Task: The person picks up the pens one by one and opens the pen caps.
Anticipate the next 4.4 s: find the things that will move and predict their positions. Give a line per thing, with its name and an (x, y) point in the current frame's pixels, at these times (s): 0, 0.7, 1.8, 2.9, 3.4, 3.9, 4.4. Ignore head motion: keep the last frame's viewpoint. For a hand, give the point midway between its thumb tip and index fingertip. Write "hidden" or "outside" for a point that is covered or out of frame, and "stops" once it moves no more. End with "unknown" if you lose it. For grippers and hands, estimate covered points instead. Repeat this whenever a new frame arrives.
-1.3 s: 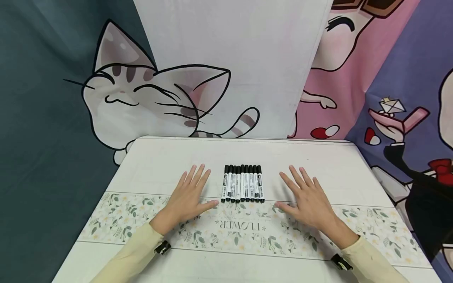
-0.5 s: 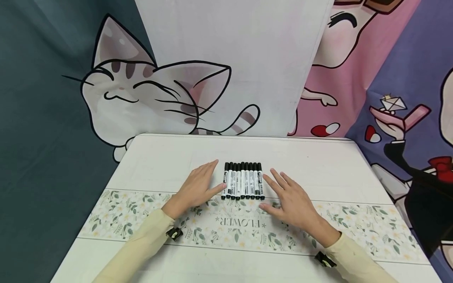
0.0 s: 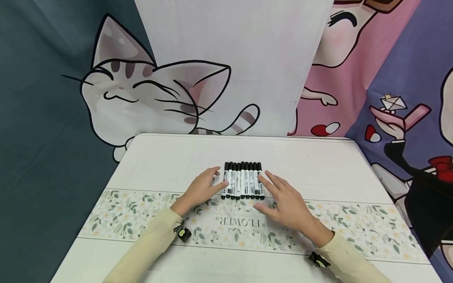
white marker pen: (225, 181) (225, 181) (223, 180) (219, 178) (222, 174) (230, 180) (232, 193)
black pen cap: (226, 166) (226, 166) (225, 165) (223, 162) (229, 158) (240, 171) (248, 186)
left hand: (223, 174) (226, 178) (223, 180) (217, 181) (221, 178) (227, 186) (230, 196)
right hand: (256, 191) (254, 191) (248, 198) (249, 196) (251, 191) (259, 183) (254, 188)

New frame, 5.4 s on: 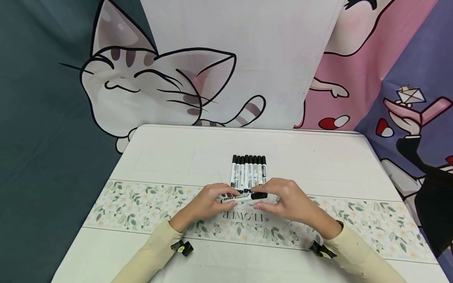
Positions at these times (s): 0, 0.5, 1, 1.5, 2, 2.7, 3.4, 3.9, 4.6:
white marker pen: (241, 198) (241, 200) (243, 199) (244, 201) (243, 200) (241, 200) (231, 193) (228, 190) (204, 170)
black pen cap: (259, 196) (259, 198) (262, 195) (262, 198) (263, 196) (265, 194) (279, 184) (285, 180) (291, 183)
left hand: (238, 201) (239, 203) (246, 204) (246, 207) (247, 204) (244, 203) (235, 197) (230, 193) (204, 174)
right hand: (252, 200) (253, 202) (253, 199) (253, 201) (255, 199) (258, 198) (273, 188) (282, 184) (286, 186)

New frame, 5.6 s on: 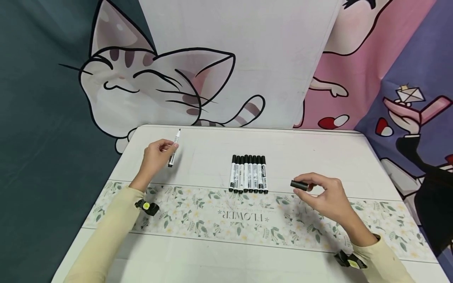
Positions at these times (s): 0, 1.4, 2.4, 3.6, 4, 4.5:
black pen cap: (299, 186) (305, 187) (306, 187) (312, 172) (319, 168) (327, 157)
left hand: (175, 145) (168, 150) (169, 153) (178, 146) (184, 150) (191, 157)
right hand: (295, 188) (303, 189) (304, 189) (314, 174) (321, 170) (330, 160)

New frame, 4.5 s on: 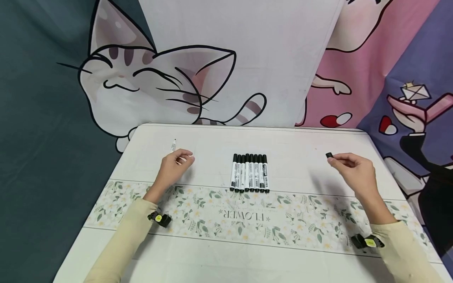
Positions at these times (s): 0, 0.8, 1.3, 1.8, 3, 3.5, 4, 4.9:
black pen cap: (330, 156) (338, 145) (338, 145) (337, 147) stops
left hand: (192, 156) (203, 168) (207, 175) (208, 179) (208, 177) (213, 172) (218, 171) (227, 172)
right hand: (332, 159) (338, 145) (339, 145) (339, 149) (344, 147) (343, 146) (329, 154) (306, 168)

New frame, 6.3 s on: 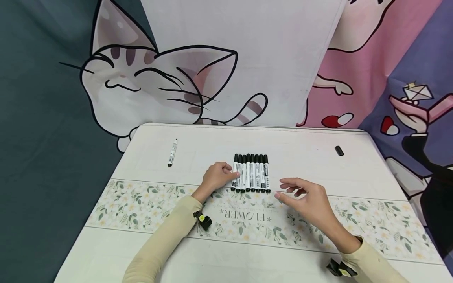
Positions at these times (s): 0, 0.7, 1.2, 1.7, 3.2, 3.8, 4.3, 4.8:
white marker pen: (234, 173) (234, 173) (231, 171) (233, 170) (240, 190) (242, 192) stops
black pen cap: (236, 158) (235, 158) (235, 155) (242, 156) (257, 186) (260, 189) (261, 189) (260, 193)
left hand: (235, 173) (234, 173) (231, 173) (232, 173) (240, 192) (241, 195) (245, 196) (246, 200)
right hand: (279, 188) (272, 190) (272, 190) (273, 186) (255, 188) (255, 192) (254, 192) (254, 197)

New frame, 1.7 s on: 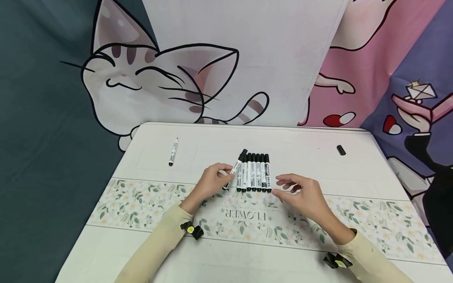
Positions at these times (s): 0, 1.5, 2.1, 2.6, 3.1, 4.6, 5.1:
white marker pen: (234, 170) (241, 190) (243, 192) (245, 193) (243, 195) (242, 196) (229, 187)
black pen cap: (243, 155) (259, 186) (261, 189) (262, 188) (261, 193) (263, 194) (274, 185)
left hand: (233, 172) (241, 192) (242, 195) (246, 196) (247, 200) (247, 199) (233, 191)
right hand: (274, 185) (256, 188) (256, 192) (255, 192) (255, 197) (258, 196) (269, 189)

